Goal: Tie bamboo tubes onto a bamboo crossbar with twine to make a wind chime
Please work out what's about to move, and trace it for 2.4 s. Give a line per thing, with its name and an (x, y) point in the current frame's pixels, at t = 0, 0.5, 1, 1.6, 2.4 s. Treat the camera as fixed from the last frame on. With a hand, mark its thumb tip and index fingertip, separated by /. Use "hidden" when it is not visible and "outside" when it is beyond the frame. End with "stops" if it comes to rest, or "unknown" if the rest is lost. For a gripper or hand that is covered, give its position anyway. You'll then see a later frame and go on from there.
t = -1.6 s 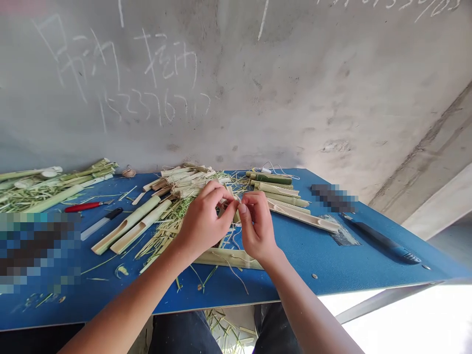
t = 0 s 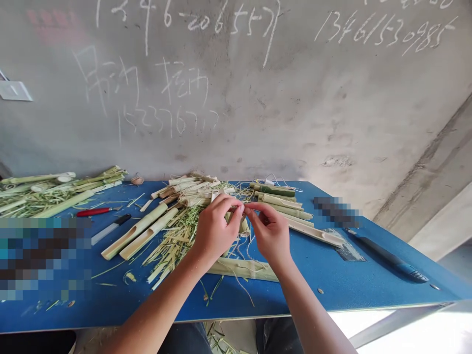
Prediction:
bamboo tube with node ring: (243, 224) (243, 225) (235, 222) (239, 224) (231, 226)
left hand: (239, 204)/(243, 208) (239, 205)/(242, 208) (244, 209)/(242, 211) (237, 206)/(239, 208) (231, 195)/(227, 211)
right hand: (246, 207)/(243, 207) (247, 207)/(252, 204) (244, 200)/(252, 199) (241, 201)/(250, 203) (238, 200)/(246, 207)

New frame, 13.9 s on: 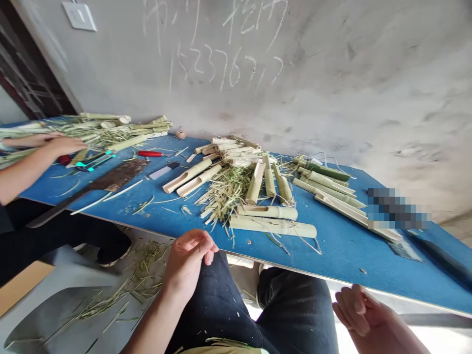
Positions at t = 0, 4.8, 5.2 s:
notched bamboo tube: (255, 183) hidden (272, 168)
slim notched bamboo tube: (269, 178) hidden (295, 193)
thick notched bamboo tube: (283, 186) hidden (349, 239)
left hand: (214, 239)/(211, 242) (204, 241)/(215, 239) (176, 208)/(188, 209)

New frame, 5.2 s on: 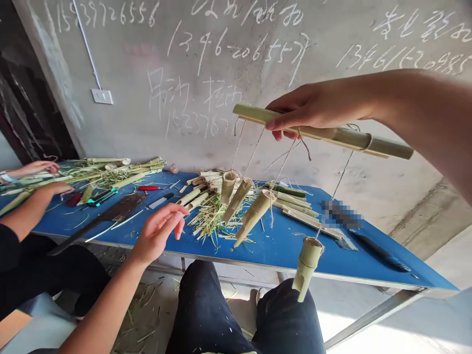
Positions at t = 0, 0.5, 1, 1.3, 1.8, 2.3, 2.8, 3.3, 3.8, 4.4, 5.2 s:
split bamboo crossbar: (321, 133) (295, 136) (289, 162) (292, 155) (279, 154) (299, 164) (244, 127) (244, 149) (254, 161) (271, 194) (311, 172)
bamboo tube with node ring: (307, 266) (294, 257) (292, 267) (293, 263) (292, 281) (273, 305) (295, 306) (330, 261) (344, 243) (363, 259) (378, 219)
notched bamboo tube: (227, 190) (241, 233) (232, 209) (232, 213) (241, 228) (240, 228) (215, 225) (207, 228) (213, 227) (219, 224) (229, 217)
slim notched bamboo tube: (237, 201) (257, 246) (244, 221) (251, 222) (247, 217) (242, 212) (237, 205) hidden hidden hidden (256, 244)
thick notched bamboo tube: (254, 215) (283, 237) (257, 216) (268, 228) (262, 234) (252, 237) (234, 230) (228, 241) (231, 240) (237, 237) (296, 260)
jute twine: (339, 185) (315, 190) (310, 208) (312, 202) (303, 239) (285, 236) (275, 194) (269, 179) (273, 179) (312, 192) (343, 153)
left hand: (181, 213)/(186, 216) (201, 137)/(203, 137) (236, 173)/(234, 159) (233, 180)/(234, 175) (268, 186)/(285, 175) (274, 163)/(295, 146) (248, 149)/(245, 143) (246, 167)/(245, 163) (258, 172)/(257, 163) (277, 191)/(290, 197) (250, 164)/(251, 147)
right hand: (262, 126)/(274, 137) (254, 134)/(264, 141) (253, 157)/(263, 163) (254, 150)/(265, 158) (259, 117)/(248, 132) (280, 143)/(265, 170) (299, 258)/(318, 280) (331, 204)/(355, 233) (345, 180)/(363, 207) (314, 211)/(322, 221) (385, 177)/(374, 176)

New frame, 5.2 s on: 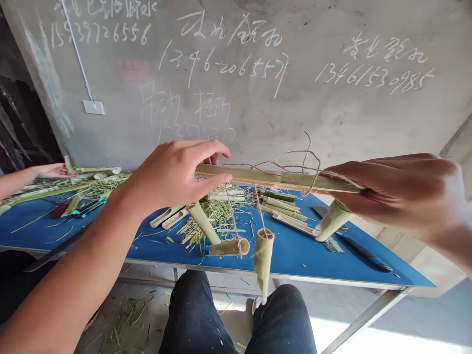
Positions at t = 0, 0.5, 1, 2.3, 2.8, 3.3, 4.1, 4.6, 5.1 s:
split bamboo crossbar: (277, 180) (273, 216) (258, 241) (261, 249) (251, 251) (248, 238) (266, 205) (268, 157) (273, 125)
bamboo tube with node ring: (332, 220) (323, 252) hidden hidden (300, 275) (285, 261) (313, 251) (311, 238) (295, 233)
notched bamboo tube: (204, 223) (172, 282) (199, 308) (215, 291) (193, 294) (189, 270) (226, 250) (228, 209) (221, 213)
slim notched bamboo tube: (229, 248) (195, 284) (224, 314) (233, 299) (212, 297) (204, 274) (241, 257) (241, 218) (246, 204)
thick notched bamboo tube: (263, 262) (197, 322) (266, 296) (252, 294) (232, 313) (227, 269) (256, 272) (253, 241) (272, 215)
jute twine: (302, 162) (310, 200) (295, 224) (287, 236) (286, 215) (262, 212) (295, 167) (295, 142) (296, 116)
left hand: (224, 173)/(227, 158) (240, 181)/(231, 193) (335, 199)/(302, 209) (296, 219)/(298, 228) (289, 151)/(278, 178) (276, 180)/(256, 173) (273, 168)/(260, 182) unknown
right hand: (333, 184)/(330, 182) (332, 233)/(321, 221) (326, 240)/(311, 236) (312, 249)/(302, 248) (300, 258)/(283, 246) (290, 241)/(283, 240) (308, 211)/(299, 210) (309, 190)/(304, 172) (294, 132)/(297, 143)

